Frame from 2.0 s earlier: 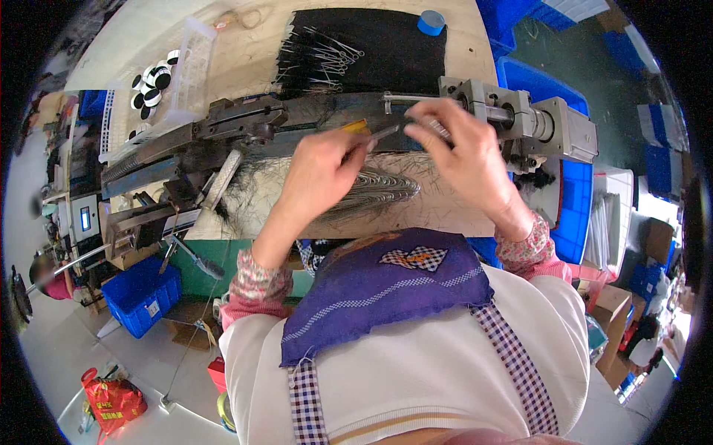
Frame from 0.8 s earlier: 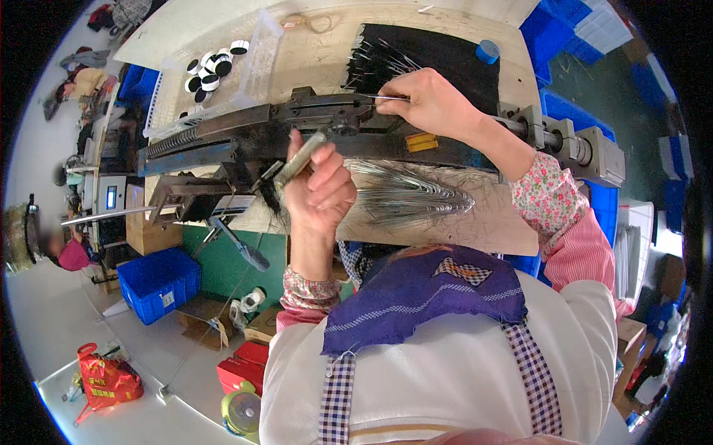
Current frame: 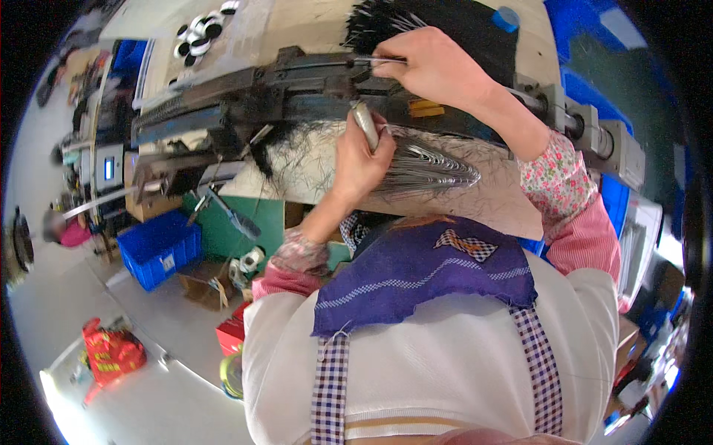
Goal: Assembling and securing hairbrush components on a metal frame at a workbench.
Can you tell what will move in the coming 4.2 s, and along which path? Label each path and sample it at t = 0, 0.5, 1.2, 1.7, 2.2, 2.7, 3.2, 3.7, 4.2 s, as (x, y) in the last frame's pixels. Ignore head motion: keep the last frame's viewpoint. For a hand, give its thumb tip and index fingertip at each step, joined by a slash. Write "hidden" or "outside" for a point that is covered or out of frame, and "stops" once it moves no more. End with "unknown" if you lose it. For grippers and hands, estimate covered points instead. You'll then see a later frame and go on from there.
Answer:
small flat grey metal plate: (381, 60) (421, 96) (453, 148) (418, 59) (418, 35) (411, 56) (409, 61) (411, 46) (404, 65)
yellow grooved bristle holder: (426, 108) (422, 109) (457, 159) (439, 116) (413, 67) (404, 70) (402, 68) (402, 69) (403, 75)
left hand: (398, 129)/(396, 128) (251, 142)/(276, 144) (449, 84)/(455, 101) (413, 73)/(427, 86) (397, 64)/(442, 75) (351, 73)/(425, 62) (345, 71)/(414, 64) (341, 80)/(409, 68) (340, 76)/(408, 68)
right hand: (381, 73)/(381, 63) (435, 107)/(435, 92) (462, 149)/(465, 133) (424, 66)/(411, 61) (421, 57)/(408, 54) (437, 63)/(429, 51) (439, 69)/(430, 61) (437, 53)/(433, 43) (435, 66)/(427, 57)

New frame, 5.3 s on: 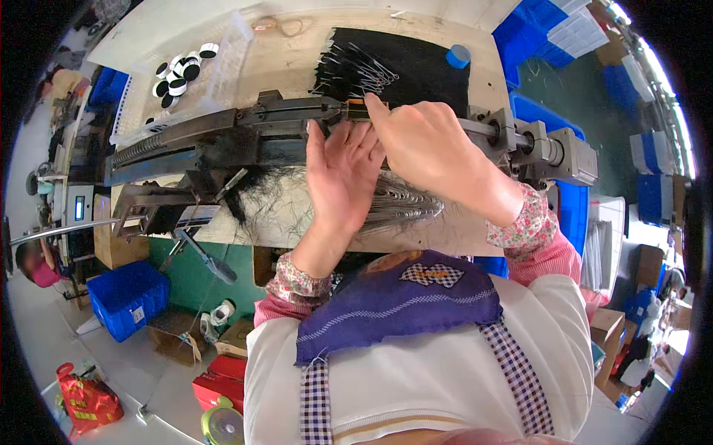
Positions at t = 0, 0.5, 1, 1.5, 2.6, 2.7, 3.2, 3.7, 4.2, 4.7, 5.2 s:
small flat grey metal plate: hidden (412, 172) (429, 123) (420, 129) (282, 259) (287, 259) (291, 256) (285, 262) (370, 268) (458, 196) (406, 111)
yellow grooved bristle holder: (358, 108) (393, 142) (399, 156) stops
silver clamp lever: (351, 171) (351, 171) (359, 178) (256, 178) hidden hidden hidden hidden (261, 169) stops
U-shaped metal wire: hidden hidden hidden hidden hidden hidden hidden hidden (329, 263) (420, 145) hidden
left hand: (312, 124)/(360, 125) (384, 155)/(392, 142) (351, 155)/(357, 163) (247, 158)/(256, 174) (336, 248)/(336, 244) (337, 242)/(338, 237) (324, 241)/(323, 234) (278, 291)/(267, 286) (337, 271)/(343, 261) (415, 156)/(415, 164) (385, 122)/(378, 119)
right hand: (398, 137)/(377, 94) (422, 191)/(422, 169) (438, 127)/(435, 114) (437, 130)/(436, 127) (280, 255)/(266, 243) (285, 251)/(273, 243) (290, 238)/(271, 241) (281, 250)/(261, 253) (351, 279)/(347, 272) (460, 190)/(451, 188) (429, 115)/(427, 107)

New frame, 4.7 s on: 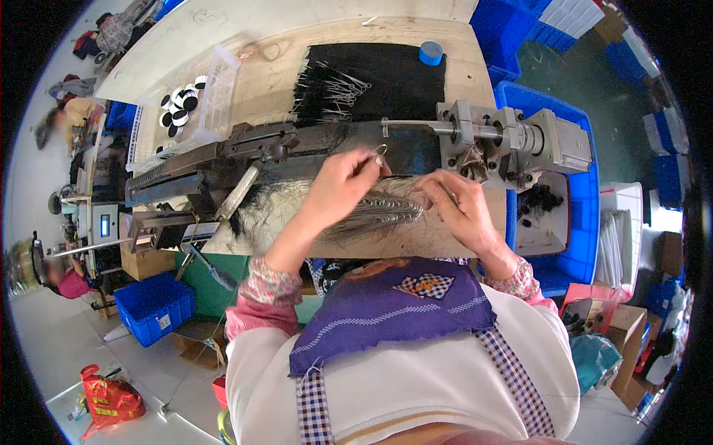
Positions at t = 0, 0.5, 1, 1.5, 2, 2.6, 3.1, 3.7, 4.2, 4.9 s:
small flat grey metal plate: (423, 198) (356, 122) (331, 115) (319, 121) (308, 131) (377, 162) (379, 156) (377, 161) (396, 209) (350, 91)
yellow grooved bristle holder: (369, 164) (369, 164) (369, 164) (369, 164) (369, 164) (371, 170) (372, 163) (369, 166) (384, 212) (341, 126)
silver clamp lever: (238, 191) (238, 191) (238, 189) (237, 186) (299, 178) (295, 185) stops
blue-handled lever: (224, 279) (224, 279) (224, 279) (224, 279) (224, 279) (202, 268) (209, 263) (222, 273) stops
U-shaped metal wire: (378, 152) hidden hidden hidden hidden (340, 131) (340, 131) (340, 131) (340, 131) hidden
left hand: (375, 164)/(380, 171) (344, 135)/(339, 133) (297, 142)/(298, 133) (230, 160)/(250, 175) (328, 177)/(322, 173) (216, 264)/(190, 265) (231, 247)/(210, 246) (232, 205)/(245, 205) (344, 133)/(355, 145) (335, 132)/(353, 142)
right hand: (423, 192)/(417, 191) (379, 122)/(377, 114) (326, 125)/(328, 116) (323, 133)/(321, 124) (321, 137)/(317, 130) (390, 164)/(381, 153) (384, 159)/(384, 148) (381, 162)/(383, 151) (405, 206)/(400, 189) (349, 116)/(345, 115)

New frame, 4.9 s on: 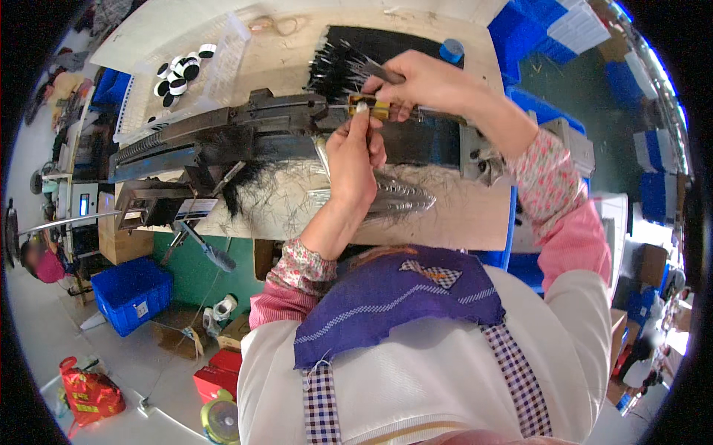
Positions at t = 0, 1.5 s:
small flat grey metal plate: (382, 73) (348, 111)
yellow grooved bristle holder: (369, 107) (344, 98)
left hand: (362, 112)/(380, 124) (304, 113)/(370, 105)
right hand: (380, 97)/(372, 96) (373, 110)/(363, 105)

